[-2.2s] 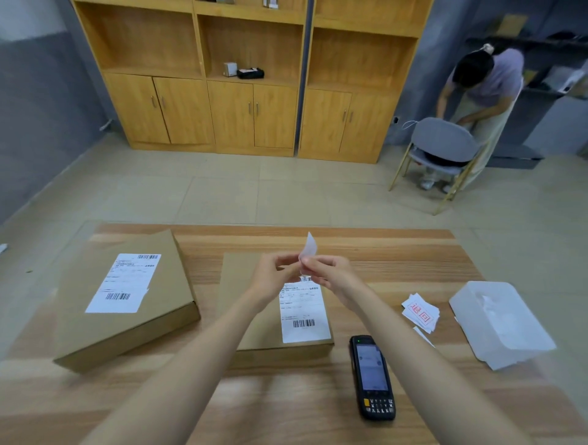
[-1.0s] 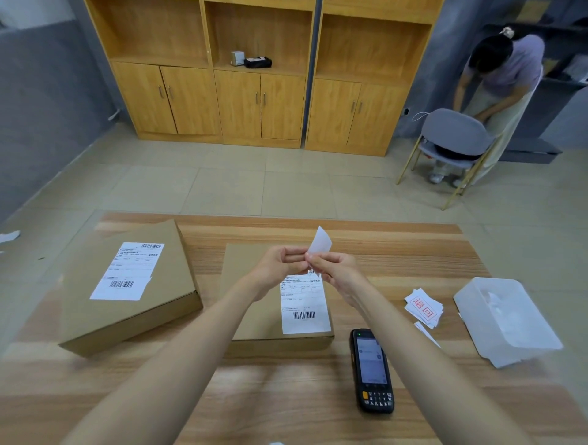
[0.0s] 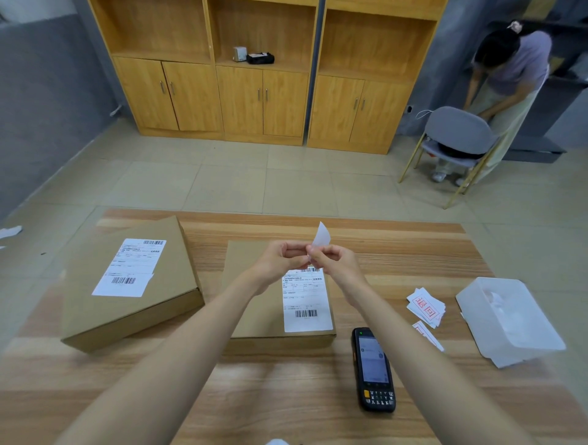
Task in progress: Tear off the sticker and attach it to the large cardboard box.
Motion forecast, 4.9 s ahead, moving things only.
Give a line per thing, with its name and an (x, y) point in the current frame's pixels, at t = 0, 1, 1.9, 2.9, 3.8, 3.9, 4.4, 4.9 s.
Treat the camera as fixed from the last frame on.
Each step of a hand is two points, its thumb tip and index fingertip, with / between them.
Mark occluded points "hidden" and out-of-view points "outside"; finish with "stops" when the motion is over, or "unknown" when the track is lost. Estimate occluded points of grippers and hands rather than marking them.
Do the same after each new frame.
white sticker with red characters: (321, 239) (319, 240) (318, 248) (304, 242) (293, 239) (292, 240) (295, 244) (310, 262)
left hand: (309, 260)/(316, 251) (309, 257)/(316, 246) (308, 257)/(311, 250) (292, 258)/(301, 255) (297, 252)/(284, 238) (296, 252)/(284, 239) (302, 256)/(295, 243) (308, 252)/(309, 255)
right hand: (307, 246)/(309, 255) (307, 248)/(307, 255) (309, 258)/(305, 265) (306, 262)/(320, 237) (301, 257)/(300, 258) (298, 259)/(298, 258) (300, 259)/(299, 260) (305, 256)/(303, 260)

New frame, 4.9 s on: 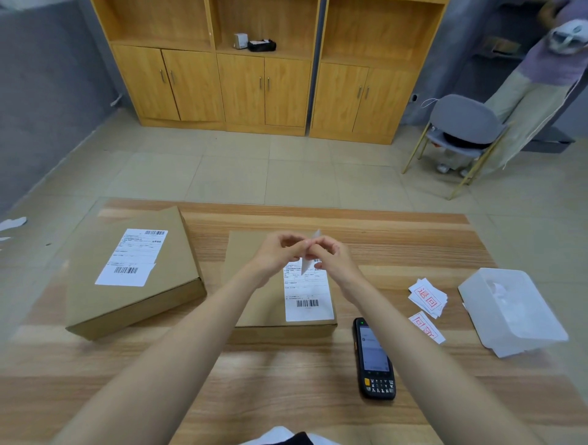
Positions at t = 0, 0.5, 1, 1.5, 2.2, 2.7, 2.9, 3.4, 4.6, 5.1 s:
white sticker with red characters: (311, 251) (322, 240) (447, 257) (465, 251) (392, 242) (323, 265) (308, 279) (275, 305) (270, 309) (270, 309)
sticker backing paper: hidden (354, 249) (523, 295) (515, 302) hidden hidden hidden hidden hidden hidden
left hand: (309, 242)/(310, 245) (302, 235)/(305, 240) (432, 254)/(435, 259) (452, 253)/(452, 258) (381, 254)/(374, 243) (319, 270)/(303, 262) (294, 279)/(291, 276) (258, 298)/(256, 302) (256, 308)/(243, 302) (259, 318)/(256, 292)
right hand: (306, 246)/(304, 249) (377, 254)/(376, 258) (535, 303)/(532, 303) (509, 309)/(520, 320) (399, 254)/(392, 261) (333, 280)/(328, 271) (319, 292)/(319, 286) (289, 307)/(296, 301) (288, 309)/(296, 304) (278, 312)/(276, 290)

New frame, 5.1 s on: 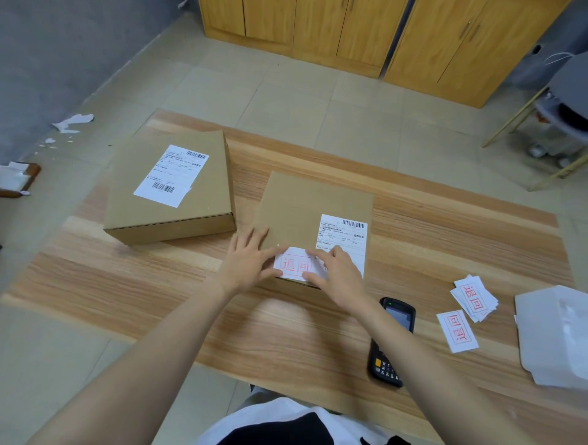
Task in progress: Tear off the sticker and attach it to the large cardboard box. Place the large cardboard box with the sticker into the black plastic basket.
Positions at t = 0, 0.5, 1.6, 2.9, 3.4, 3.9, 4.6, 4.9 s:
white sticker with red characters: (296, 264) (295, 264) (206, 232) outside outside outside outside outside
cardboard box with corner label: (312, 229) (312, 229) (204, 173) outside outside outside outside outside
left hand: (282, 270)/(285, 242) (289, 273)/(291, 244) (191, 258)/(119, 209) outside outside outside outside outside
right hand: (304, 270)/(307, 246) (297, 277)/(300, 249) (247, 239)/(271, 175) outside outside outside outside outside

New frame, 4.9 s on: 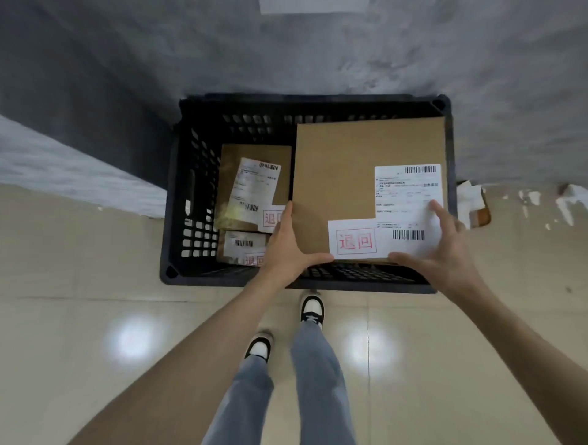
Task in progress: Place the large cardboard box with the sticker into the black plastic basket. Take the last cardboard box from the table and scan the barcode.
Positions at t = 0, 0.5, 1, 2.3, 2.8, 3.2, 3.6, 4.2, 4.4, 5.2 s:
white sticker with red characters: (355, 239) (343, 228) (342, 227) hidden hidden hidden hidden hidden hidden hidden
cardboard box with corner label: (369, 190) (352, 187) (348, 188) hidden hidden hidden hidden hidden hidden hidden
left hand: (334, 257)/(288, 200) (328, 243)/(290, 201) (332, 237)/(301, 190) unknown
right hand: (389, 258)/(430, 200) (370, 241)/(396, 195) (367, 240)/(400, 194) unknown

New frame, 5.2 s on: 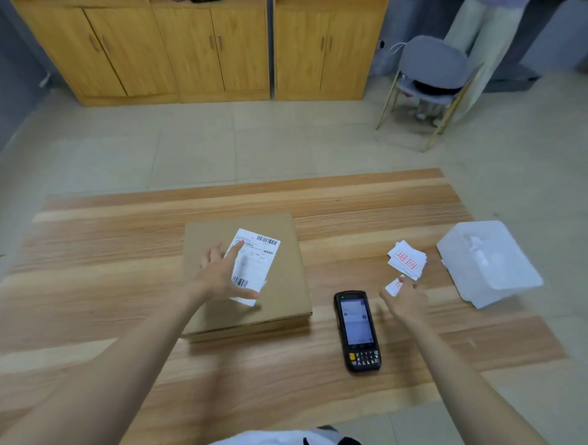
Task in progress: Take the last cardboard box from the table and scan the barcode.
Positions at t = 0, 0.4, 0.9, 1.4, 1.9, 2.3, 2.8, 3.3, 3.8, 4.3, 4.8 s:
cardboard box with slanted label: (245, 273) (245, 273) (245, 273) (245, 272) (246, 272) (252, 261) (244, 264) (244, 264) (241, 262) (239, 251) (242, 252)
black handheld barcode scanner: (357, 330) (357, 330) (357, 330) (357, 329) (343, 289) (279, 270) (246, 343) (238, 380) (244, 374) (337, 307) (340, 324)
white sticker with red characters: (396, 287) (401, 290) (398, 299) (405, 305) stops
left hand: (259, 295)/(241, 236) (255, 296)/(236, 248) (265, 305)/(242, 254) (243, 326)/(202, 266) (239, 325)/(193, 269) (243, 318)/(195, 261) (240, 326)/(181, 281) (224, 332)/(180, 291) (240, 327)/(178, 290) (246, 310)/(182, 261) (241, 298)/(186, 253)
right hand: (381, 292)/(399, 281) (392, 305)/(414, 283) (392, 310)/(415, 295) (339, 348)/(367, 323) (323, 293)/(330, 287) (265, 284)/(266, 271) (230, 380)/(239, 333) (222, 431)/(230, 367) (229, 421)/(241, 366) (320, 330)/(338, 297) (327, 351)/(345, 316)

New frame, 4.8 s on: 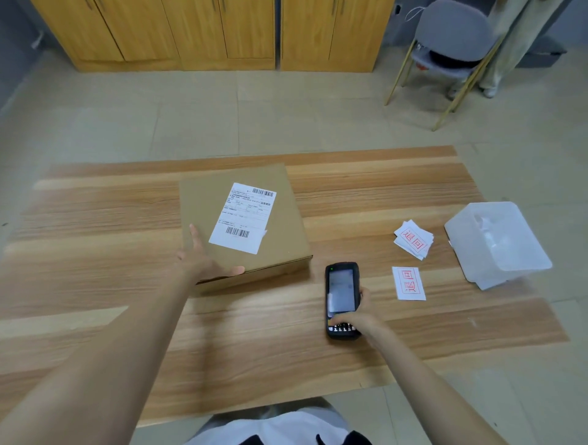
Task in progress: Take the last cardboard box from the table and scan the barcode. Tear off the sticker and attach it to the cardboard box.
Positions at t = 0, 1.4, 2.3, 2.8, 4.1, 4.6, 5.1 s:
white sticker with red characters: (409, 283) (358, 240) (245, 257) (238, 252) (235, 253) (233, 255) (233, 248)
left hand: (243, 272)/(188, 225) (254, 261)/(223, 212) (240, 242)/(244, 244) (235, 234)/(237, 233) (234, 236)/(240, 233) (238, 238)/(233, 226) (242, 230)/(245, 241)
right hand: (328, 325)/(347, 293) (361, 240)/(357, 235) (257, 230)/(249, 235) (254, 227)/(244, 229) (247, 235)/(239, 234) (241, 237)/(231, 237) (241, 235)/(230, 232)

